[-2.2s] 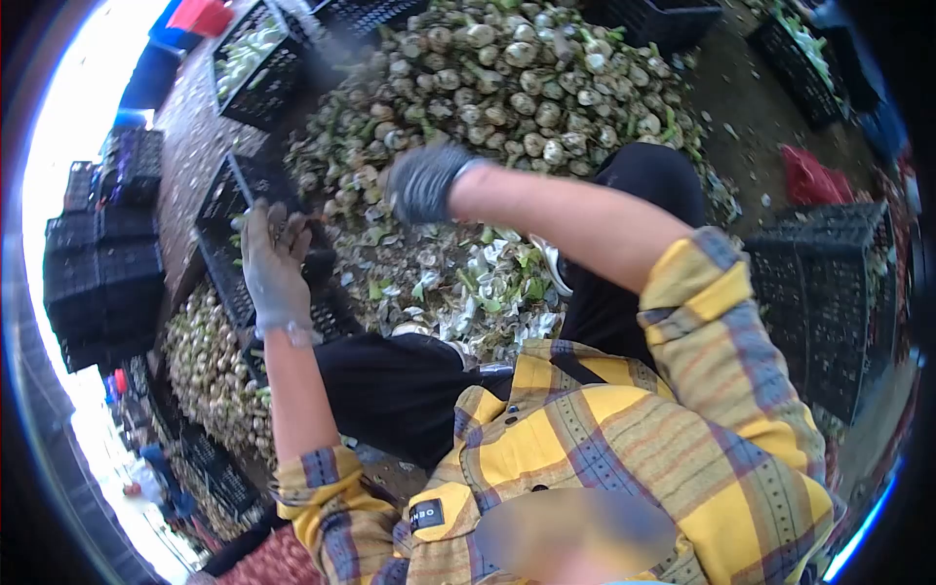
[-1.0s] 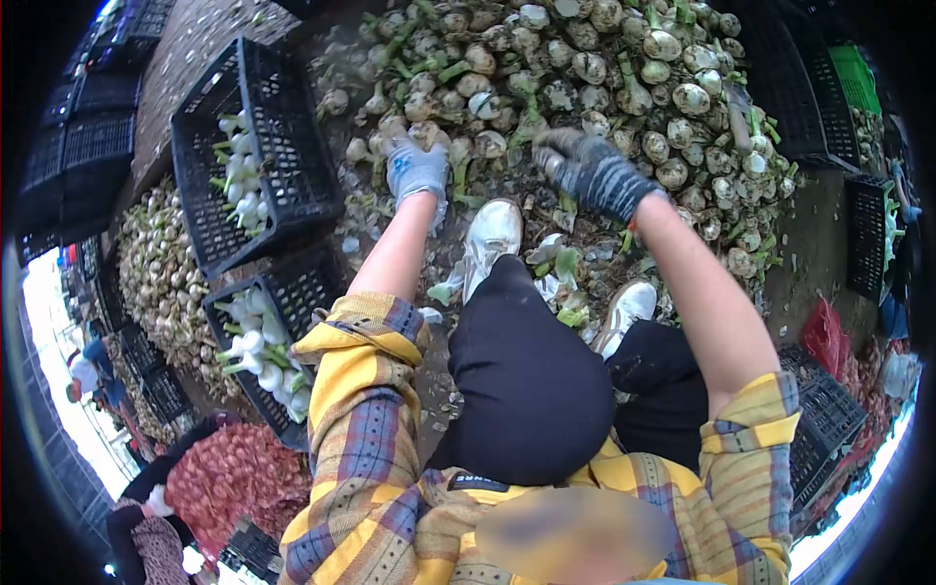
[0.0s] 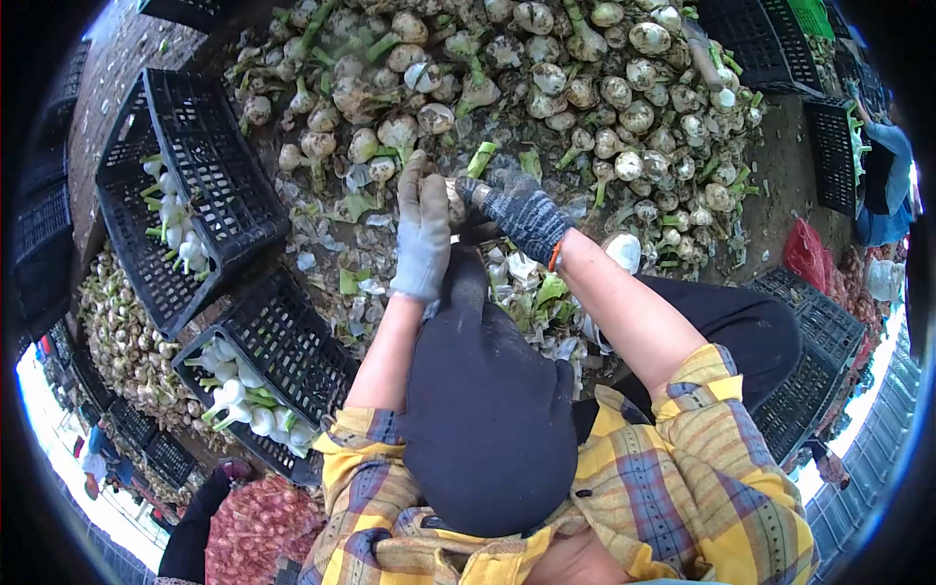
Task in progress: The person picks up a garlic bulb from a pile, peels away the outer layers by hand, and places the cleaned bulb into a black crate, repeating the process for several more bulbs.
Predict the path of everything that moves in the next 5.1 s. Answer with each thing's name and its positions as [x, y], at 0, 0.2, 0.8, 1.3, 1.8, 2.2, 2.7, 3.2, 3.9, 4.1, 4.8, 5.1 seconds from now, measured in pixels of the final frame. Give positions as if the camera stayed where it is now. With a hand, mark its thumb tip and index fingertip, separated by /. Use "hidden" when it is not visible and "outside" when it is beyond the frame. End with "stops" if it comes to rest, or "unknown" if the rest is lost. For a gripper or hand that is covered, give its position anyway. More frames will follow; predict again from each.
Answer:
garlic bulb with green stalk: [450, 197] [440, 199] [437, 203] [437, 201] [434, 196] [435, 197] [429, 201] [400, 193] [427, 219] [431, 217] [425, 211] [435, 224]
left hand: [437, 180]/[428, 159] [415, 175]/[417, 161] [415, 184]/[417, 174] [423, 182]/[423, 173] [447, 191]/[432, 171] [436, 188]/[439, 183] [436, 187]/[434, 185] [379, 184]/[396, 177] [398, 190]/[430, 182] [399, 187]/[428, 180] [385, 185]/[413, 183] [411, 186]/[433, 188]
right hand: [464, 186]/[464, 191] [459, 194]/[450, 198] [456, 199]/[454, 204] [465, 196]/[465, 196] [473, 184]/[473, 186] [475, 191]/[475, 193] [471, 202]/[471, 193] [513, 171]/[499, 176] [439, 206]/[444, 216] [451, 211]/[449, 212] [485, 191]/[490, 188] [455, 199]/[445, 209]

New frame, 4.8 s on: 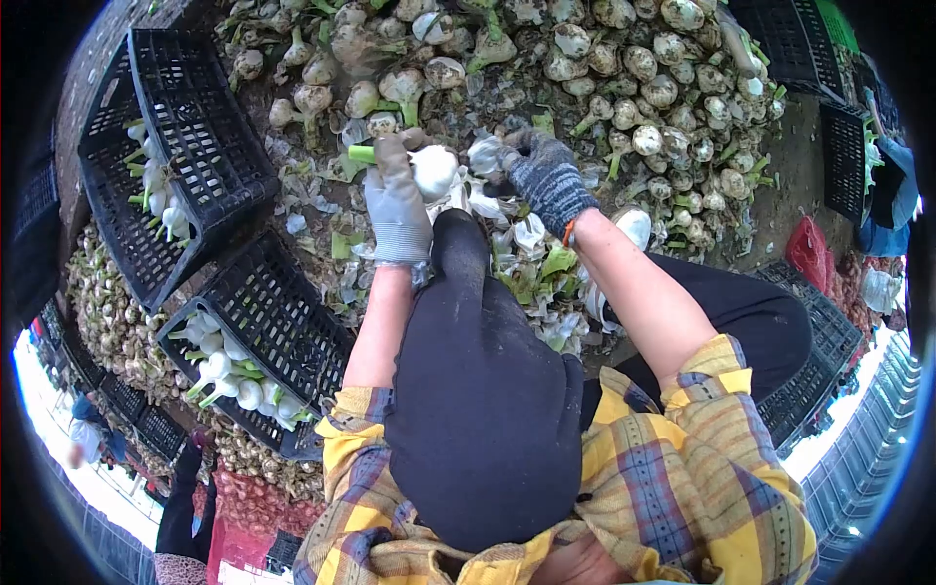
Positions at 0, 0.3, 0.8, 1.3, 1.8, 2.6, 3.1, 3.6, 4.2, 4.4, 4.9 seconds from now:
garlic bulb with green stalk: [433, 170] [443, 185] [446, 176] [434, 179] [445, 177] [439, 175] [435, 164] [417, 171] [274, 393] [286, 434] hidden
left hand: [388, 138]/[420, 138] [419, 141]/[443, 145] [417, 147]/[423, 146] [391, 145]/[434, 151] [417, 146]/[433, 149] [416, 150]/[423, 142] [409, 153]/[406, 145] [385, 150]/[403, 140] [246, 394]/[254, 377] [270, 426]/[261, 430] [348, 218]/[325, 201]
right hand: [499, 152]/[504, 149] [468, 158]/[455, 169] [471, 175]/[461, 175] [468, 167]/[459, 171] [466, 179]/[458, 175] [457, 173]/[447, 178] [462, 168]/[469, 168] [506, 154]/[503, 154] [486, 191]/[487, 181] [512, 189]/[514, 179] [494, 165]/[482, 137]

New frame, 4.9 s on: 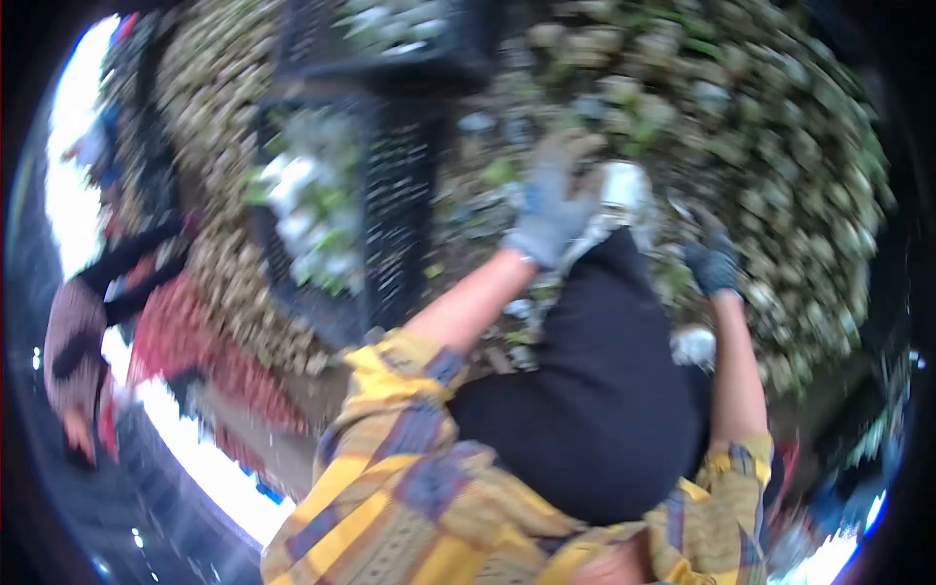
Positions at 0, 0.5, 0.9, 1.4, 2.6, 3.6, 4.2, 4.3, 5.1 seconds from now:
garlic bulb with pale split skin: [712, 98] [711, 98] [694, 140] [670, 174] [661, 177] [662, 187] [634, 174] [650, 186] [647, 190]
left hand: [594, 172]/[589, 143] [664, 175]/[661, 165] [680, 149]/[672, 134] [696, 176]/[687, 149] [675, 169]/[670, 164] [676, 172]/[674, 170] [641, 131]/[659, 151] [669, 144]/[674, 162] [671, 178]/[663, 157]
right hand: [683, 229]/[690, 203] [713, 107]/[737, 94] [697, 159]/[721, 140] [701, 187]/[688, 199] [699, 195]/[696, 192] [704, 204]/[696, 197] [687, 235]/[697, 219] [685, 212]/[694, 203] [688, 209]/[695, 209]

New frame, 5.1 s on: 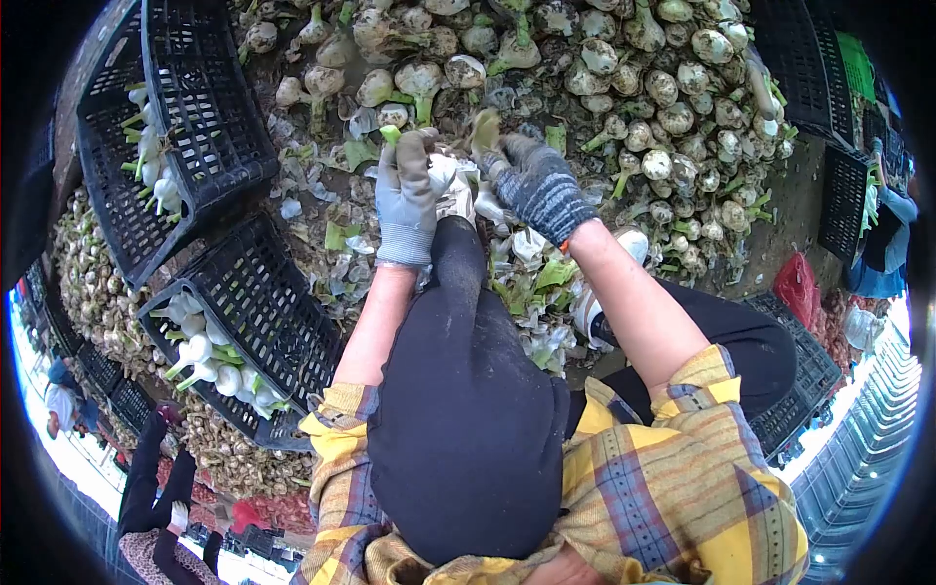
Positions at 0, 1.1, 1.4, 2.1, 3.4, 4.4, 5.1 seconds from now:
garlic bulb with pale split skin: [437, 171] [439, 170] [446, 186] [450, 169] [435, 169] [114, 204] hidden
left hand: [434, 152]/[421, 134] [410, 135]/[416, 126] [418, 141]/[442, 123] [420, 138]/[430, 139] [393, 143]/[412, 134] [127, 224]/[155, 151] [419, 129]/[405, 114]
right hand: [479, 162]/[500, 149] [501, 148]/[498, 151] [477, 155]/[464, 171] [484, 172]/[475, 168] [465, 174]/[457, 181] [478, 170]/[480, 151] [467, 92]/[461, 45]

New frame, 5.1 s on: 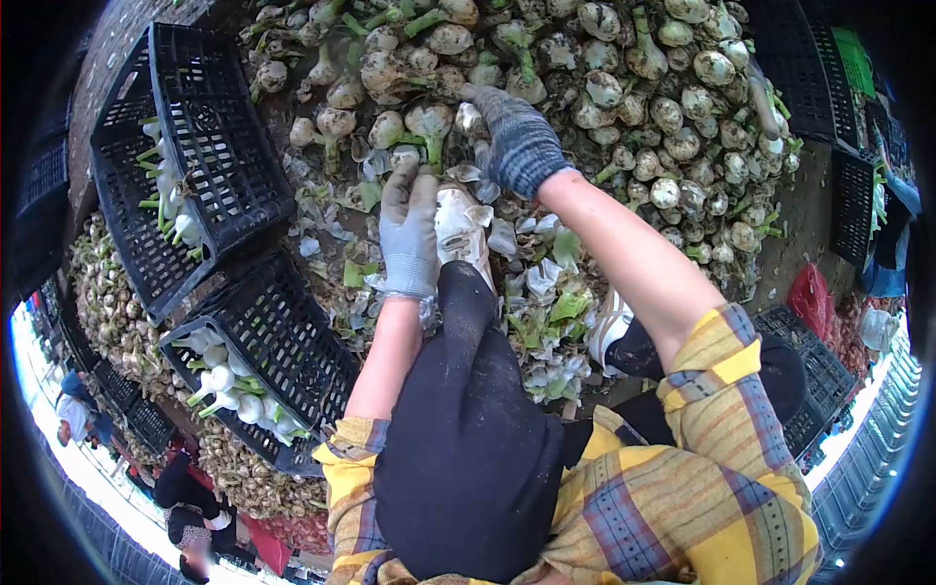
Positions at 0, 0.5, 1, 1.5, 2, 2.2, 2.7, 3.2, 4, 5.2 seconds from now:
garlic bulb with dry brown stalk: [471, 120] [419, 186] [443, 200] [440, 200] [448, 191] [449, 192] [420, 206] [424, 219] [444, 209] [428, 224]
left hand: [430, 178]/[416, 161] [395, 167]/[416, 160] [428, 193]/[419, 169] [420, 179]/[435, 174] [432, 184]/[443, 177] [430, 188]/[444, 179] [394, 186]/[417, 182] [381, 192]/[418, 185] [421, 193]/[416, 181] [392, 196]/[425, 188]
right hand: [476, 137]/[466, 89] [498, 175]/[501, 158] [454, 193]/[459, 205] [467, 198]/[471, 201] [480, 185]/[480, 179] [478, 188]/[475, 184] [483, 192]/[467, 186] [463, 214]/[489, 181] [475, 204]/[472, 195] [486, 208]/[477, 193]

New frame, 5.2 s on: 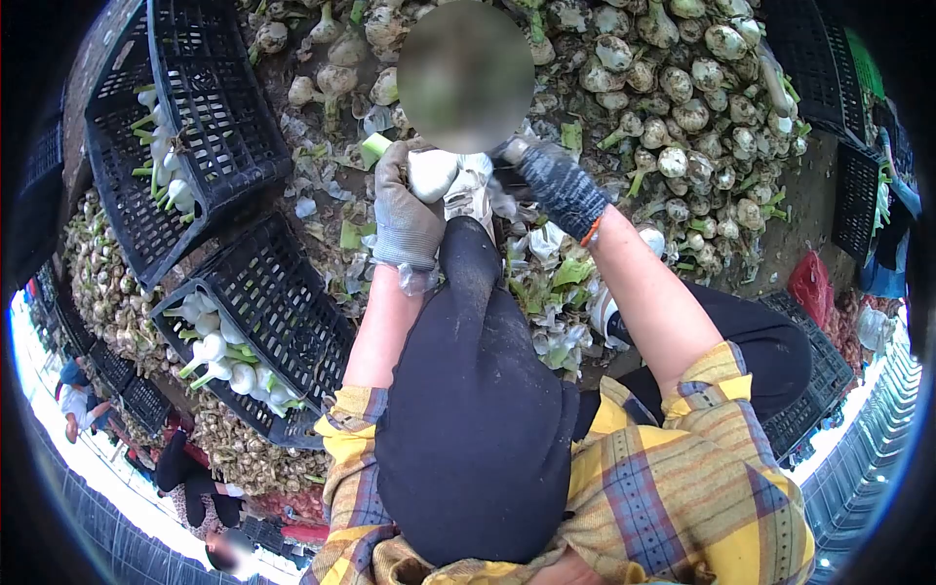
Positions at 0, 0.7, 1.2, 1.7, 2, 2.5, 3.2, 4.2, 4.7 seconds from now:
garlic bulb with dry brown stalk: [431, 174] [369, 235] [279, 431] hidden hidden hidden hidden hidden hidden
dirty garlic bulb with green stalk: [385, 28] [385, 28] [385, 28] [385, 28] [386, 19] [464, 138] [463, 162] [451, 163] [460, 163]
left hand: [394, 145]/[429, 138] [317, 217]/[350, 208] [271, 418]/[277, 414] [374, 98]/[326, 70] [408, 22]/[361, 4] [440, 107]/[457, 104] [468, 142]/[453, 128] [421, 132]/[470, 138] [428, 134]/[456, 137]
right hand: [492, 160]/[482, 146] [495, 172]/[491, 157] [508, 188]/[506, 175] [508, 172]/[506, 160] [512, 173]/[507, 160] [486, 131]/[481, 135] [491, 163]/[489, 165] [502, 163]/[502, 143] [472, 155]/[470, 148]

